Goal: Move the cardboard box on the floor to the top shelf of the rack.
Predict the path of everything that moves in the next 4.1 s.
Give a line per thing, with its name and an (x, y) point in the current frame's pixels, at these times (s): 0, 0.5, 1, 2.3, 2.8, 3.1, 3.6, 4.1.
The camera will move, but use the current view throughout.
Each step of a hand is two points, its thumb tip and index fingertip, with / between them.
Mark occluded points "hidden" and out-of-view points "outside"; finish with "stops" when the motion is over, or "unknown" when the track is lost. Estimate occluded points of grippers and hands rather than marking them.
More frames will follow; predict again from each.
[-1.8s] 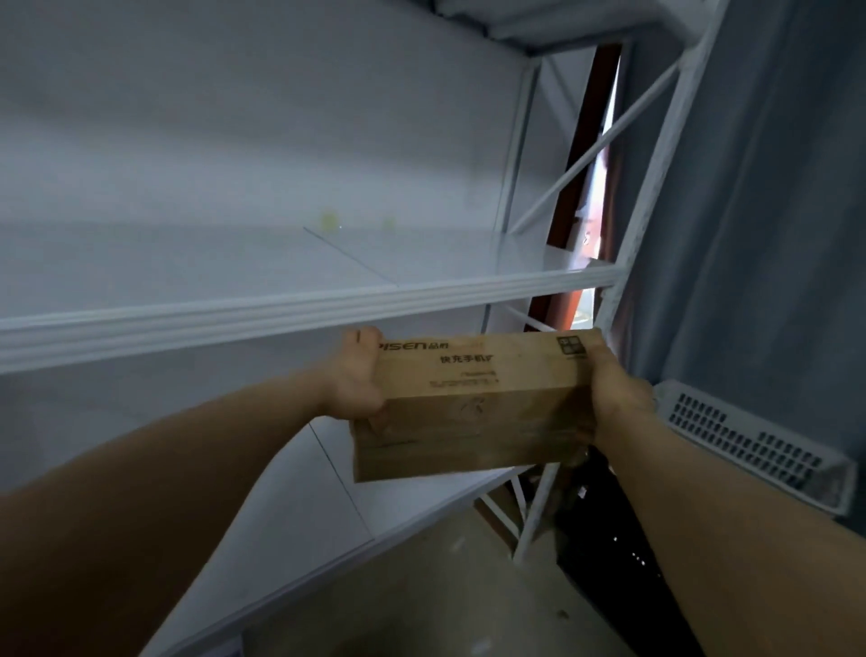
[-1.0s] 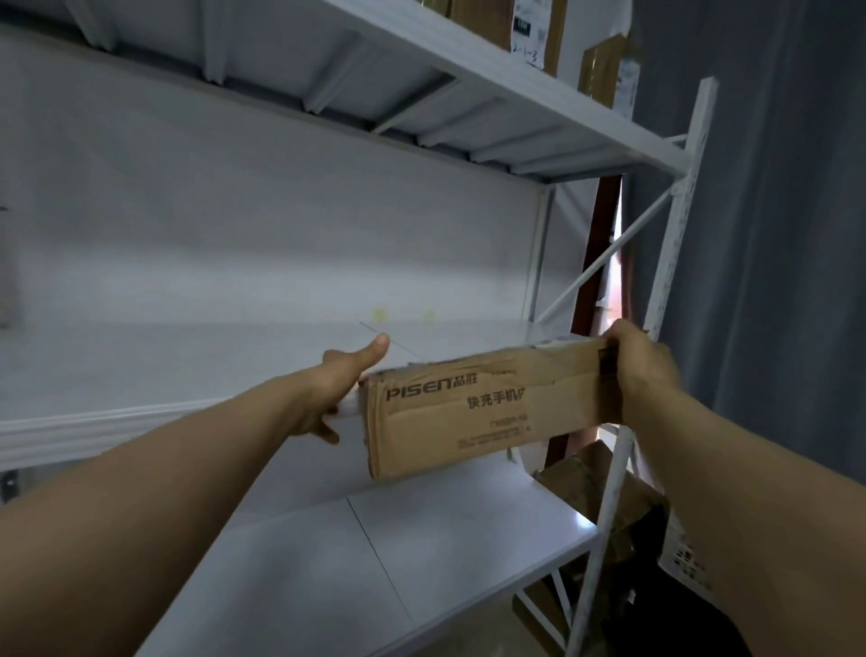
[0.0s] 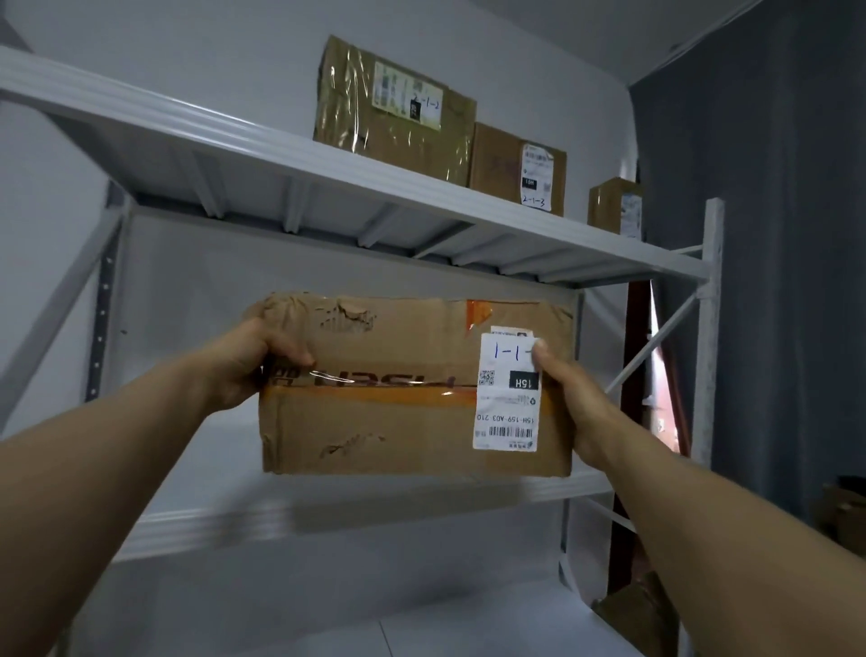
large cardboard box with orange tape, labeled 2-1-1: (417, 385) (455, 356) (481, 276) (259, 36) outside outside outside (148, 15)
left hand: (308, 368)/(318, 329) (378, 258)/(317, 207) (468, 361)/(409, 302) (104, 39)/(90, 19) outside outside (55, 12)/outside (125, 96)/(83, 32)
right hand: (527, 345)/(516, 365) (551, 352)/(536, 363) (538, 342)/(502, 350) (397, 175)/(413, 183) (297, 70)/(316, 63) (311, 82)/(322, 76) (300, 101)/(305, 98) (297, 101)/(309, 98)

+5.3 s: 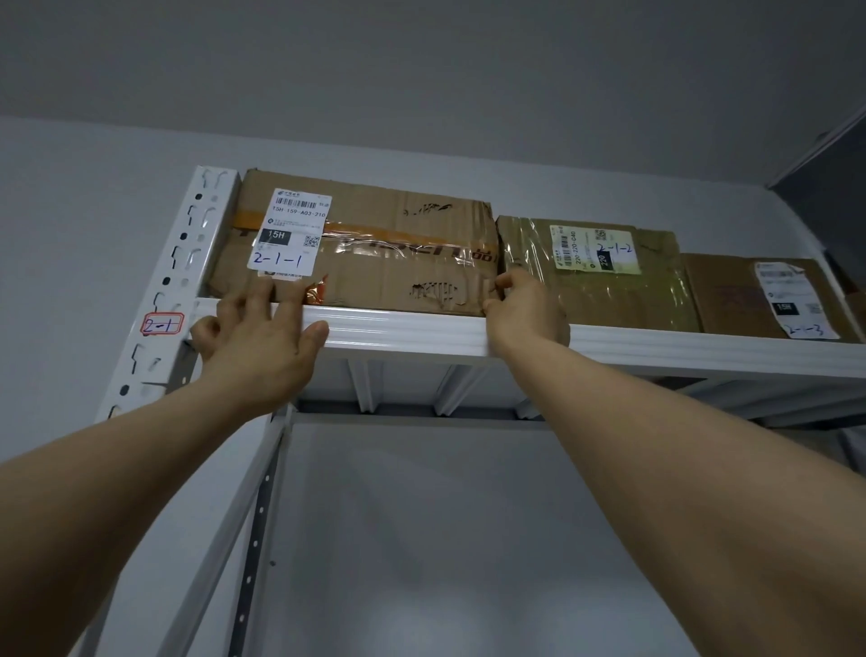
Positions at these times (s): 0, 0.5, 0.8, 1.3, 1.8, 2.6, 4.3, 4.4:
large cardboard box with orange tape, labeled 2-1-1: (359, 247) (359, 246) (358, 246) (356, 246) (380, 257) stops
left hand: (318, 320)/(304, 285) (320, 327)/(305, 283) (318, 326)/(301, 283) (324, 340)/(308, 285) (519, 435)/(507, 453) unknown
right hand: (498, 292)/(495, 281) (504, 294)/(508, 303) (499, 294)/(509, 301) (510, 313)/(510, 316) (572, 400)/(593, 451) unknown

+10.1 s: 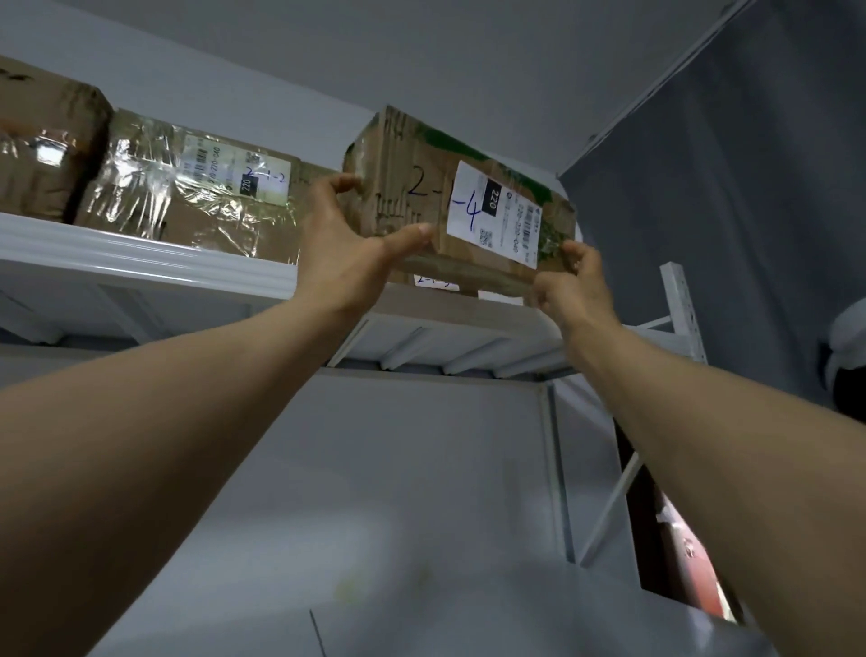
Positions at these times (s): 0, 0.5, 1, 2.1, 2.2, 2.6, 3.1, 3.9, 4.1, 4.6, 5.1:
cardboard box with green print, labeled 2-1-4: (463, 206) (534, 197) (565, 218) (577, 234) (578, 234) (561, 234) (562, 239) (567, 278) (568, 279) (563, 288) (555, 293)
small cardboard box with a white and blue label: (561, 279) (566, 279) (567, 285) (578, 294) (581, 293) (595, 296) (612, 303) stops
left hand: (434, 229)/(363, 181) (504, 213)/(433, 179) (525, 226)/(458, 205) (533, 237)/(471, 213) (534, 237)/(472, 213) (544, 227)/(474, 191) (564, 240)/(499, 200) (525, 276)/(495, 266) (521, 277)/(505, 281) (508, 307)/(498, 298) (512, 317)/(491, 290)
right hand: (529, 292)/(557, 249) (551, 303)/(552, 283) (542, 296)/(536, 300) (536, 287)/(564, 272) (541, 288)/(569, 273) (572, 293)/(571, 302) (584, 299)/(584, 284) (586, 308)/(592, 292) (584, 307)/(591, 292) (554, 304)/(556, 297) (540, 304)/(539, 301)

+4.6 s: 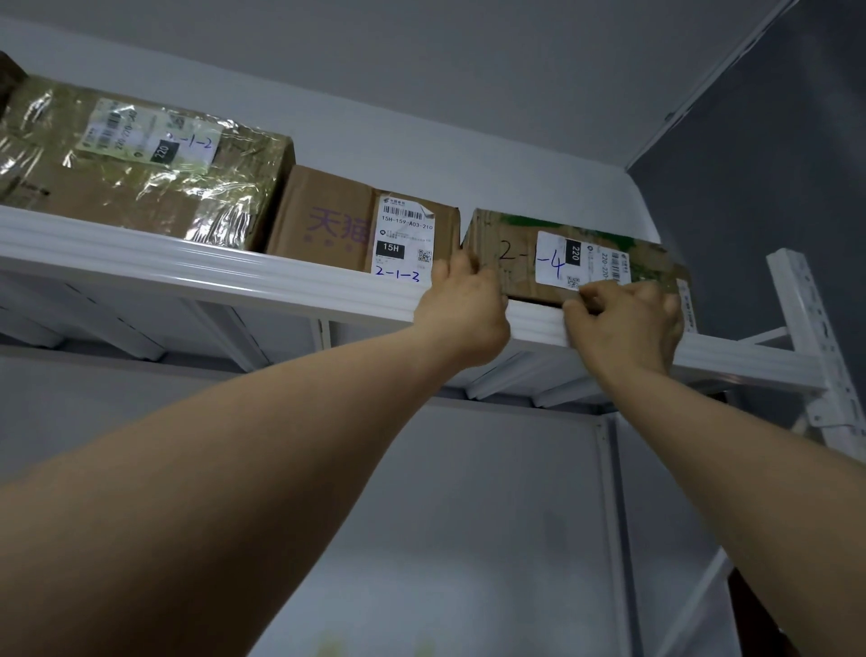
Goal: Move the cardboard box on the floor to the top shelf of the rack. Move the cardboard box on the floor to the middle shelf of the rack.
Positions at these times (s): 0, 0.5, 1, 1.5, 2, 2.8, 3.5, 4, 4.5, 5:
cardboard box with green print, labeled 2-1-4: (571, 264) (561, 274) (557, 271) (532, 255) (403, 238) hidden hidden hidden hidden hidden
left hand: (495, 300)/(486, 289) (503, 315)/(480, 279) (506, 340)/(480, 277) (420, 359)/(409, 303) (104, 466)/(99, 490) unknown
right hand: (574, 298)/(582, 290) (553, 298)/(558, 296) (532, 302)/(540, 296) (477, 282)/(485, 294) (241, 410)/(211, 486) unknown

